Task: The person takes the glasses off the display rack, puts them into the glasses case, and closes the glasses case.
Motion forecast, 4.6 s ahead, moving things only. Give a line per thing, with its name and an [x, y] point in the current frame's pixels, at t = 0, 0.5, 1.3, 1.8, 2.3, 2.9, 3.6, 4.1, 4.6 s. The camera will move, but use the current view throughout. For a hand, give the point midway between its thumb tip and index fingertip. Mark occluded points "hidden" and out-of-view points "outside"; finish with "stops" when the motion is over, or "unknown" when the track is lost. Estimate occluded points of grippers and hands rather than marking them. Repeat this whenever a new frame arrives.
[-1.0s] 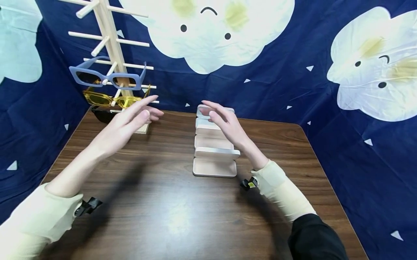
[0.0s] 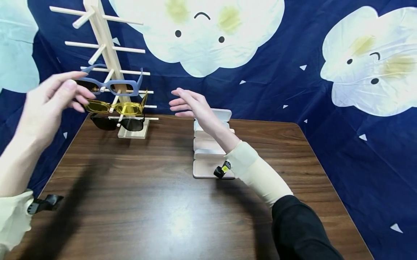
blue-framed sunglasses: [106, 86] [106, 86] [104, 86] [105, 85] [103, 87] [119, 106] [162, 117] [189, 125] [205, 131]
left hand: [74, 78] [41, 67] [63, 77] [65, 76] [59, 78] [73, 102] [122, 112] [153, 120] [171, 125]
right hand: [168, 90] [150, 84] [136, 84] [130, 84] [132, 85] [147, 94] [183, 105] [206, 114] [221, 124]

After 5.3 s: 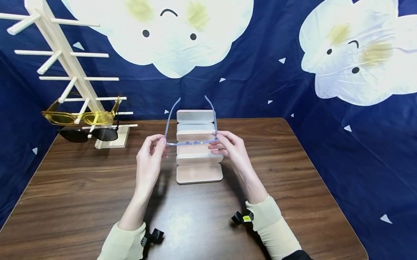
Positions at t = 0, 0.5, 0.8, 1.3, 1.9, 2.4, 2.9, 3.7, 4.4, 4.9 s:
left hand: [158, 137] [161, 136] [162, 137] [165, 137] [166, 137] [167, 138] [170, 139] stops

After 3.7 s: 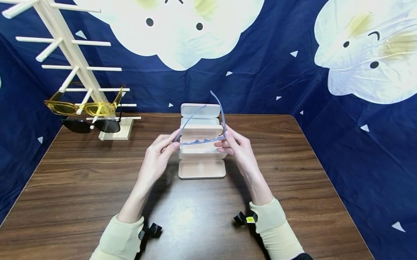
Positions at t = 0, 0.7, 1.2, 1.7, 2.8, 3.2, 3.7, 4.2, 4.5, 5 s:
left hand: [173, 136] [172, 136] [172, 137] [173, 138] [172, 138] [172, 137] [172, 138] [171, 139] [169, 144] [171, 144]
right hand: [219, 128] [217, 129] [216, 129] [216, 130] [216, 130] [215, 131] [214, 134] [213, 137] [213, 138] [215, 140]

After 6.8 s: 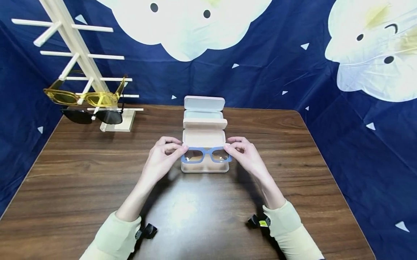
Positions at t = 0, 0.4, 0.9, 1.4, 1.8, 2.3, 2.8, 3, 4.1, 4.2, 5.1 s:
blue-framed sunglasses: [207, 154] [207, 156] [208, 160] [206, 161] stops
left hand: [180, 149] [181, 154] [182, 157] [181, 158] [180, 158] [180, 158] [179, 155] [176, 153] [179, 145] [179, 145] [182, 149]
right hand: [220, 150] [220, 154] [220, 156] [219, 157] [219, 158] [220, 157] [223, 155] [225, 151] [221, 146] [220, 146] [218, 151]

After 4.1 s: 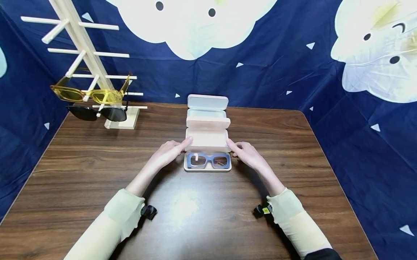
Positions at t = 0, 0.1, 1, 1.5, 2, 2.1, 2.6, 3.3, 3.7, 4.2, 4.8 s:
left hand: [182, 143] [182, 143] [185, 147] [186, 153] [185, 154] [186, 153] [184, 152] [184, 153] stops
right hand: [224, 145] [223, 145] [220, 150] [220, 152] [220, 153] [220, 153] [221, 154] [220, 155] stops

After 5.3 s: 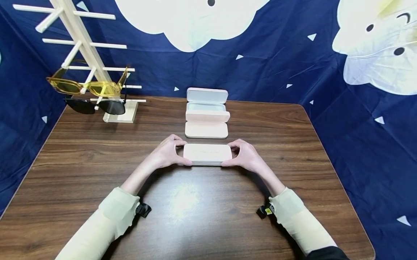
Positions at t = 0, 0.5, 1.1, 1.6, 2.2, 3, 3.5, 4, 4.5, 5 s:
pale pink glasses case: [207, 155] [207, 158] [204, 159] [202, 162] [179, 166] stops
left hand: [183, 154] [183, 156] [181, 160] [180, 161] [159, 144] [94, 123] [52, 100] [27, 81] [37, 79] [42, 80]
right hand: [218, 156] [218, 158] [217, 162] [217, 161] [206, 136] [158, 112] [139, 99] [124, 89] [115, 88] [111, 89]

